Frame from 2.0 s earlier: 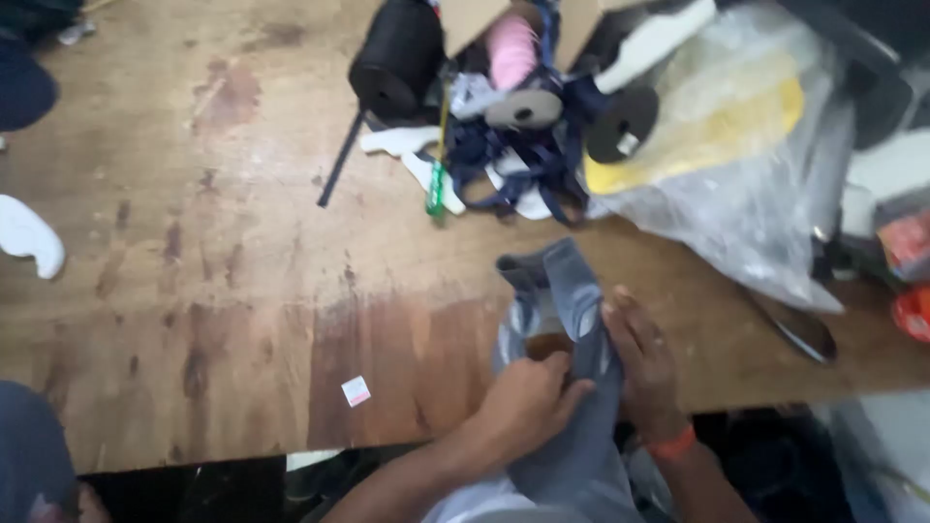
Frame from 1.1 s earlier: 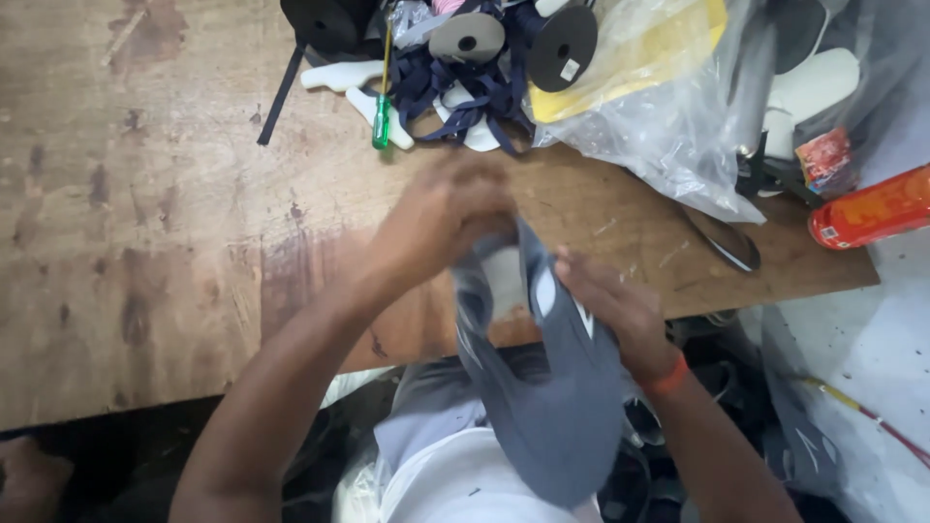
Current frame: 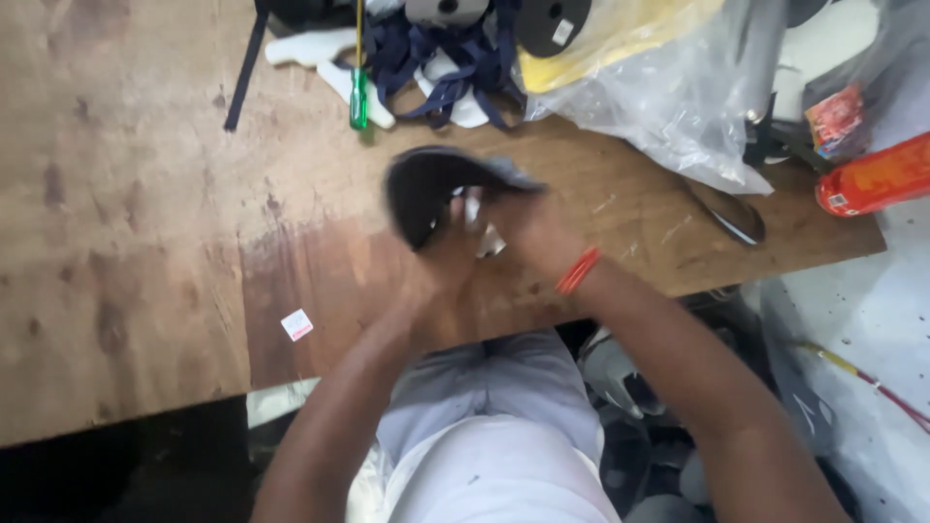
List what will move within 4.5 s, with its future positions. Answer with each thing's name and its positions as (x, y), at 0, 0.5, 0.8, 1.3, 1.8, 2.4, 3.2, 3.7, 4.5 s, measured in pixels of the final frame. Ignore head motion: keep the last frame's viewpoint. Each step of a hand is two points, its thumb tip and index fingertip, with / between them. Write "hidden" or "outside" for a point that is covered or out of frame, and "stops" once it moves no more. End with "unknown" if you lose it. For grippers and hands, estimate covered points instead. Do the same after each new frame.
grey shoe upper with white logo: (450, 182) (509, 172) (503, 187) (492, 184) (514, 144) (507, 178) (508, 192) (535, 176) (499, 176)
left hand: (470, 228)/(473, 192) (501, 217)/(497, 201) (501, 228)/(498, 203) (506, 243)/(503, 216) (511, 235)/(502, 187) (514, 248)/(507, 217) (507, 241)/(507, 222) (488, 203)/(489, 197) (478, 238)/(490, 220)
right hand: (478, 215)/(483, 207) (512, 224)/(512, 191) (514, 223)/(529, 230) (502, 217)/(507, 219) (513, 182)/(516, 183) (510, 206)/(507, 199) (515, 212)/(502, 211) (519, 247)/(516, 211) (518, 228)/(502, 188)

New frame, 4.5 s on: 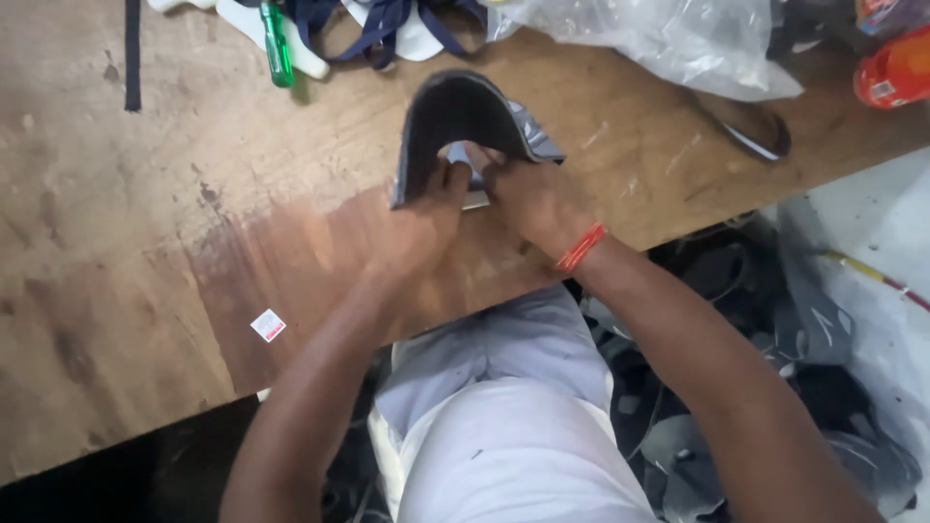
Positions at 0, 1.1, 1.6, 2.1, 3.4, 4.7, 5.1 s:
grey shoe upper with white logo: (468, 128) (471, 178) (488, 173) (490, 155) (428, 148) (446, 183) (450, 172)
left hand: (451, 204)/(464, 181) (447, 215)/(461, 177) (457, 263)/(468, 241) (471, 260)/(471, 256) (433, 204)/(436, 170) (473, 182)/(469, 153) (471, 155)/(467, 127)
right hand: (496, 187)/(473, 142) (476, 221)/(485, 177) (508, 202)/(489, 172) (485, 207)/(479, 192) (476, 185)/(465, 158) (495, 205)/(485, 185) (508, 204)/(490, 187)

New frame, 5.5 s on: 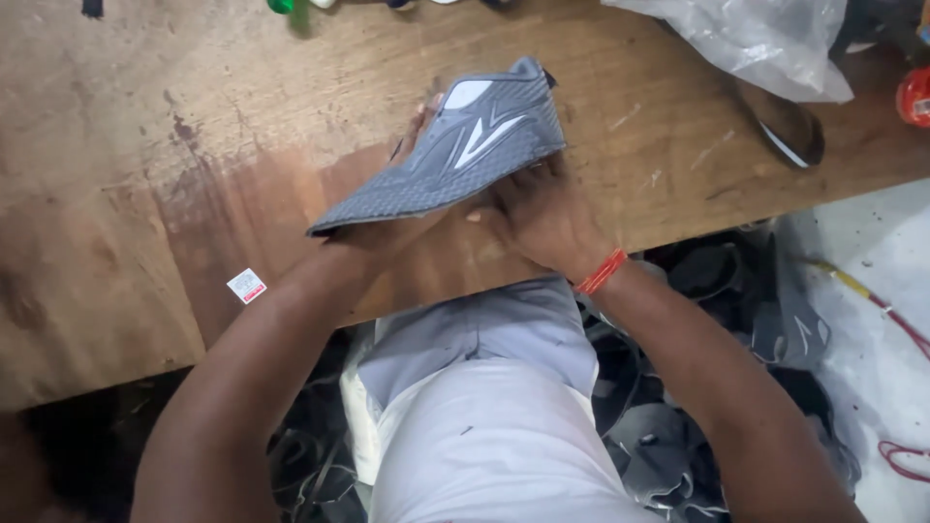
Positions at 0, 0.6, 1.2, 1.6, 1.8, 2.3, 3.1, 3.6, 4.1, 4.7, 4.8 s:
grey shoe upper with white logo: (458, 153) (451, 148) (455, 143) (447, 136) (436, 131) (480, 126) (516, 109) (527, 110) (530, 104) (531, 98) (525, 110)
left hand: (467, 189)/(470, 155) (453, 160)/(448, 129) (444, 213)/(452, 188) (461, 213)/(461, 196) (462, 208)/(459, 180) (488, 157)/(456, 109) (459, 144)/(452, 103) (481, 136)/(494, 105) (472, 165)/(478, 142) (481, 147)/(485, 125) (480, 158)/(485, 128)
right hand: (474, 215)/(490, 172) (465, 236)/(468, 176) (464, 162)/(455, 130) (448, 171)/(436, 147) (474, 202)/(457, 182) (533, 155)/(535, 160) (511, 138)/(491, 104) (497, 138)/(500, 87) (512, 131)/(507, 90) (503, 120)/(506, 88) (504, 122)/(502, 79)

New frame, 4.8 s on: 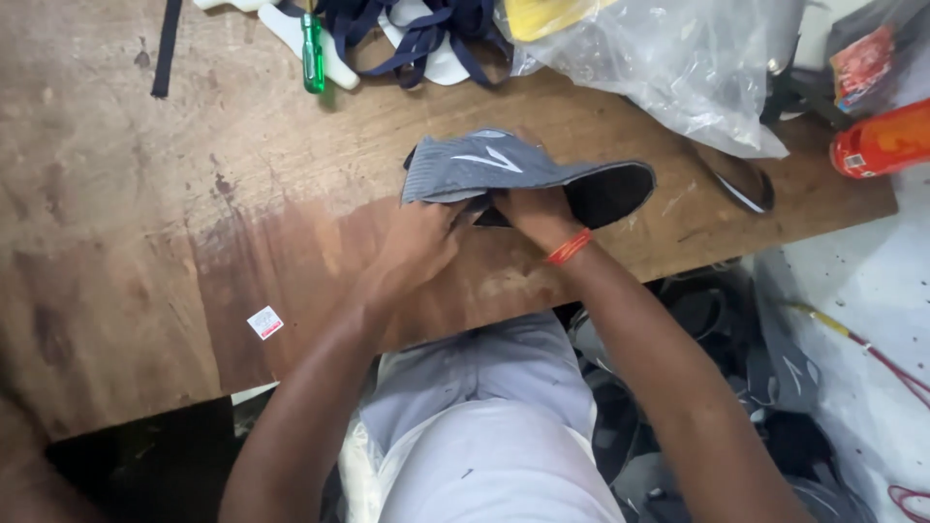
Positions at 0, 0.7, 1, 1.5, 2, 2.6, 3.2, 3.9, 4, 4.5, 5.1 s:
grey shoe upper with white logo: (516, 170) (520, 168) (520, 172) (515, 176) (524, 174) (499, 184) (533, 190) hidden hidden hidden hidden
left hand: (478, 210)/(481, 185) (470, 242)/(481, 192) (472, 255)/(465, 250) (513, 255)/(493, 197) (505, 284)/(503, 219) (509, 289)/(486, 251) (443, 185)/(463, 124) (453, 239)/(455, 210) (432, 220)/(414, 182) (440, 189)/(405, 148) (439, 189)/(407, 148)
right hand: (498, 181)/(495, 145) (510, 185)/(510, 158) (516, 188)/(507, 157) (517, 253)/(495, 239) (509, 187)/(495, 161) (474, 230)/(447, 210) (457, 292)/(436, 274) (519, 223)/(532, 169) (531, 206)/(546, 149) (530, 186)/(551, 136) (534, 184)/(554, 135)

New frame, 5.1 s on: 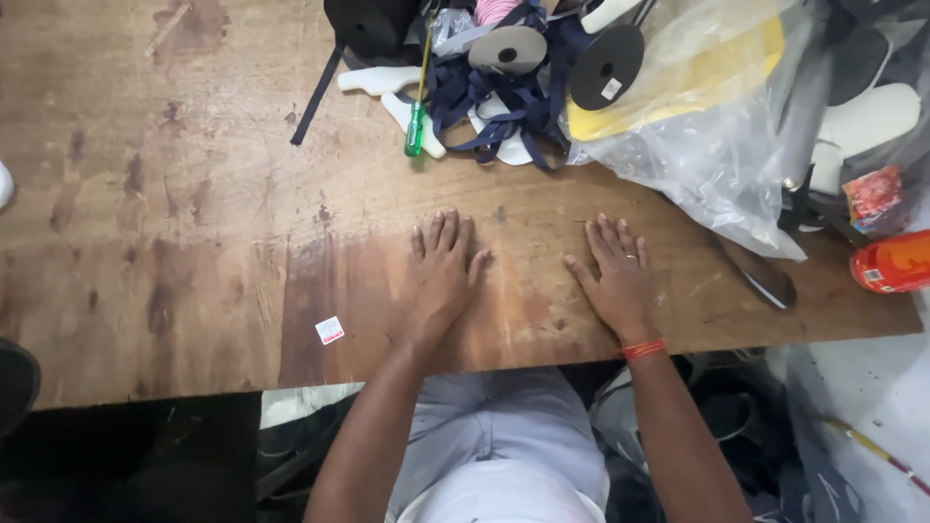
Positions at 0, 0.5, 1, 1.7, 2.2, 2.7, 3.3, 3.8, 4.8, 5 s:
patterned grey shoe upper with pale blue lining: hidden hidden outside outside outside (246, 27) (530, 344) (539, 266) (526, 237) (529, 238)
left hand: (485, 253)/(464, 217) (483, 253)/(463, 219) (453, 228)/(457, 217) (303, 5)/outside outside (318, 141)/(318, 86) (506, 296)/(490, 242) (452, 263)/(451, 284) (493, 288)/(505, 265) (487, 300)/(492, 287)
right hand: (568, 262)/(590, 223) (568, 264)/(590, 225) (570, 268)/(591, 227) (586, 287)/(589, 282) (595, 296)/(598, 285) (571, 291)/(601, 240) (571, 326)/(565, 279) (599, 275)/(580, 235) (536, 240)/(538, 233) (538, 242)/(539, 232)

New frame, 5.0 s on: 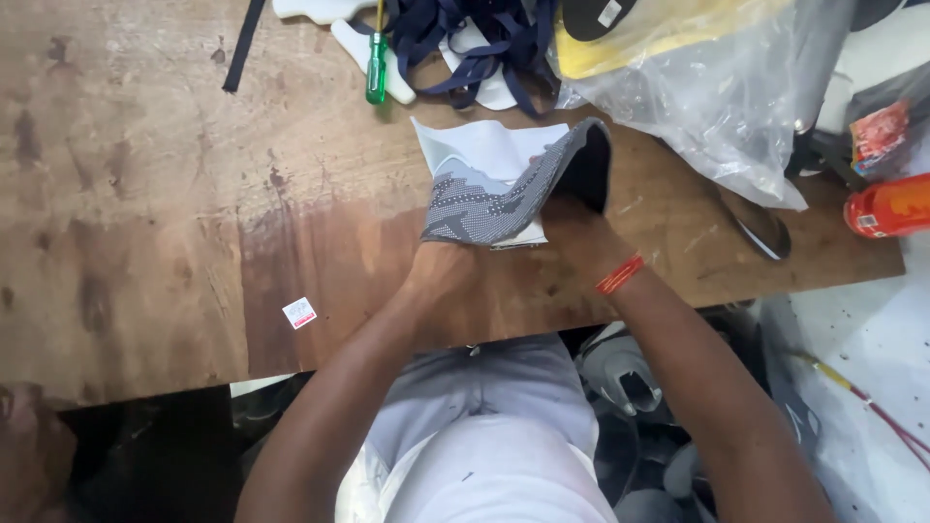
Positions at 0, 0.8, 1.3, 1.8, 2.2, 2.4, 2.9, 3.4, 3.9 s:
patterned grey shoe upper with pale blue lining: (511, 186) (517, 185) (528, 156) (543, 156) (526, 216) (525, 234) (522, 232) (574, 212) (531, 147)
left hand: (468, 255)/(471, 240) (517, 240)/(516, 204) (512, 240)/(503, 196) (515, 242)/(513, 201) (523, 244)/(523, 209) (525, 241)/(524, 208) (522, 254)/(522, 228) (485, 227)/(502, 193) (494, 217)/(504, 206)
right hand: (524, 191)/(524, 180) (506, 215)/(501, 193) (498, 166)/(494, 140) (510, 189)/(518, 166) (511, 225)/(514, 195) (506, 239)/(511, 203) (506, 246)/(508, 231) (522, 274)/(516, 236) (530, 244)/(537, 191)

